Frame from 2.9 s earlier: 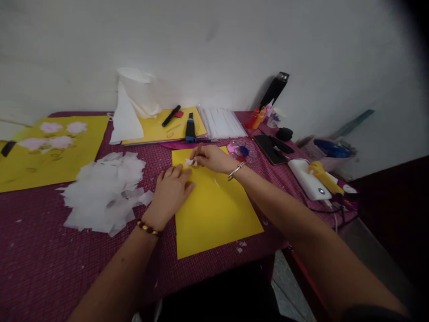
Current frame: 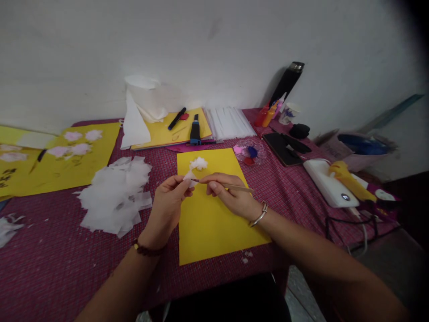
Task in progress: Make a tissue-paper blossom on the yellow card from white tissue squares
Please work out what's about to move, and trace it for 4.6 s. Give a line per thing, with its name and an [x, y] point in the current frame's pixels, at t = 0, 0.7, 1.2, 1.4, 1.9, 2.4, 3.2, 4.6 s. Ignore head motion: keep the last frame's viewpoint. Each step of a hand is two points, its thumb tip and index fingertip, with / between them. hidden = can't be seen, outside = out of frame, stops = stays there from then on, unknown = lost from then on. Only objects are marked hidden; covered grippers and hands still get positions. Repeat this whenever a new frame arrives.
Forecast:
wooden-handled paintbrush: [222, 184] [228, 176] [218, 175] [218, 176] [233, 159] [229, 154] [207, 151] [232, 172]
white tissue square: [190, 180] [194, 182] [193, 186] [205, 188] [215, 169] [207, 163] [201, 164] hidden
left hand: [193, 180]/[190, 181] [195, 182]/[192, 180] [196, 185]/[192, 189] [203, 192]/[207, 192] [197, 166]/[203, 167] [200, 162]/[200, 164] [200, 161]/[200, 161] [179, 182]/[171, 185]
right hand: [211, 183]/[199, 184] [213, 178]/[207, 178] [212, 175]/[209, 176] [214, 171]/[212, 178] [227, 155]/[226, 161] [218, 153]/[219, 158] [203, 154]/[204, 160] [223, 172]/[216, 172]

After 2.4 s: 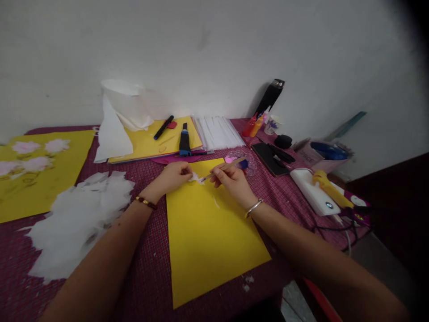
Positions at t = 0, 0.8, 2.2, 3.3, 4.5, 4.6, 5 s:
wooden-handled paintbrush: [223, 169] [199, 165] [230, 193] [226, 198] [226, 185] [230, 179] [232, 173]
white tissue square: hidden hidden [170, 205] [187, 204] [208, 192] [211, 185] [207, 175]
left hand: [191, 176]/[191, 178] [191, 175]/[191, 175] [170, 206]/[161, 210] [191, 206]/[183, 203] [185, 185]/[195, 181] [188, 182]/[199, 182] [190, 177]/[193, 180]
right hand: [212, 169]/[213, 174] [194, 169]/[196, 174] [221, 194]/[212, 193] [217, 197]/[208, 198] [219, 181]/[218, 184] [222, 177]/[222, 179] [223, 173]/[221, 172]

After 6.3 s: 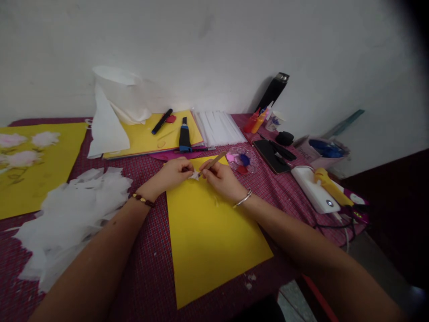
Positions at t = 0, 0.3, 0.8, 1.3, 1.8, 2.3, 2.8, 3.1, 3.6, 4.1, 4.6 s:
wooden-handled paintbrush: [212, 165] [199, 170] [224, 170] [222, 178] [230, 176] [237, 189] [230, 191] [238, 186] [235, 187] [222, 186] [229, 173]
white tissue square: hidden hidden [126, 231] [126, 232] [145, 205] [199, 197] [198, 202] [203, 199] [210, 202] [208, 204] [210, 184]
left hand: [191, 172]/[193, 175] [191, 173]/[191, 175] [176, 158]/[178, 161] [123, 230]/[127, 226] [144, 209]/[136, 210] [199, 199]/[195, 195] [193, 200]/[192, 192] [199, 199]/[191, 194] [200, 206]/[203, 205] [204, 207]/[203, 209] [195, 176]/[194, 176]
right hand: [204, 171]/[200, 171] [198, 175]/[195, 176] [219, 171]/[218, 172] [214, 178]/[215, 182] [220, 178]/[219, 179] [221, 195]/[217, 196] [218, 196]/[213, 198] [221, 190]/[220, 189] [221, 185]/[218, 192] [214, 184]/[214, 191] [221, 171]/[221, 176]

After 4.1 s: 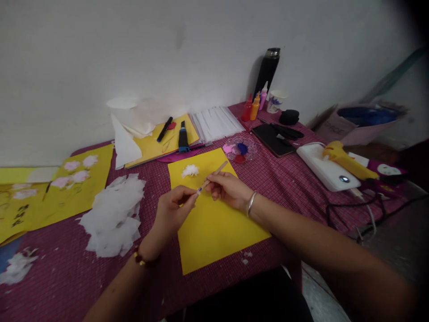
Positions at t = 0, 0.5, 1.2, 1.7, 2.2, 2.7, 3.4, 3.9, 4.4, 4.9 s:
wooden-handled paintbrush: [213, 176] [219, 164] [201, 159] [207, 144] [212, 169] [212, 170] [212, 171] [211, 171] [217, 172] [210, 184]
white tissue square: [198, 192] [201, 176] [191, 172] hidden hidden hidden hidden hidden hidden hidden
white tissue square: hidden hidden hidden hidden hidden hidden hidden hidden [173, 188] [184, 192]
left hand: [196, 195]/[196, 197] [194, 172]/[194, 171] [193, 168]/[192, 171] [191, 170]/[192, 170] [146, 178]/[146, 180] [127, 201]/[124, 203] [120, 207]/[121, 201] [134, 215]/[137, 217] [177, 195]/[171, 193] [188, 198]/[189, 192]
right hand: [206, 176]/[206, 181] [212, 163]/[212, 168] [193, 165]/[195, 171] [195, 152]/[198, 156] [203, 172]/[208, 175] [202, 175]/[206, 178] [202, 176]/[207, 179] [202, 176]/[207, 179] [207, 173]/[205, 174] [199, 187]/[193, 190]

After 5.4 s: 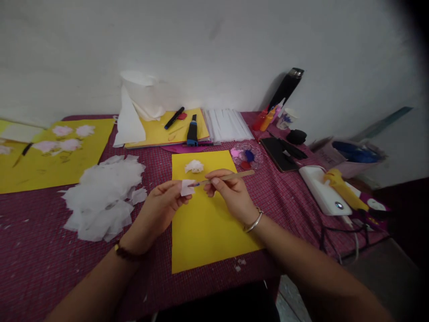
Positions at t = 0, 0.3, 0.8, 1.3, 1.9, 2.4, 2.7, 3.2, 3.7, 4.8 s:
wooden-handled paintbrush: [223, 179] [219, 181] [216, 179] [226, 176] [224, 161] [208, 161] [185, 160] [225, 167] [222, 175] [229, 177]
white tissue square: [188, 187] [188, 189] [194, 195] [212, 183] [201, 169] [194, 168] hidden hidden hidden hidden
left hand: [185, 185]/[188, 185] [188, 191]/[189, 189] [196, 195]/[195, 201] [190, 169]/[193, 169] [195, 165]/[194, 168] [195, 165]/[195, 167] [188, 165]/[192, 166] [171, 144]/[173, 143] [142, 197]/[144, 200] [193, 181]/[193, 182]
right hand: [212, 179]/[207, 179] [208, 180]/[204, 183] [210, 180]/[207, 182] [221, 172]/[221, 174] [213, 160]/[214, 164] [200, 163]/[198, 167] [188, 164]/[188, 167] [218, 167]/[219, 169] [213, 173]/[216, 177] [219, 177]/[214, 177]

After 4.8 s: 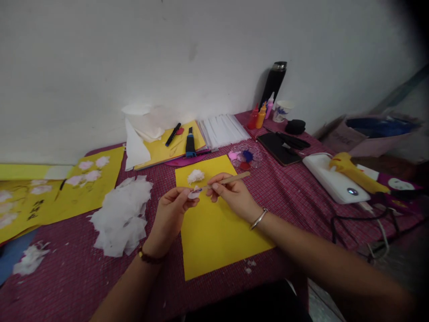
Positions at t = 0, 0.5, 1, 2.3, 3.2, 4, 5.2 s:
wooden-handled paintbrush: [222, 182] [221, 182] [224, 180] [213, 169] [220, 173] [218, 181] [217, 187]
white tissue square: [194, 193] [200, 199] [209, 194] [201, 177] hidden hidden hidden
left hand: [191, 191]/[192, 192] [200, 202]/[200, 204] [195, 186]/[197, 181] [197, 174]/[198, 176] [165, 161]/[166, 163] [144, 210]/[140, 218] [169, 210]/[178, 202]
right hand: [211, 184]/[210, 184] [214, 182]/[210, 184] [218, 178]/[218, 184] [206, 172]/[205, 176] [212, 174]/[212, 177] [209, 185]/[209, 187] [208, 190]/[207, 192]

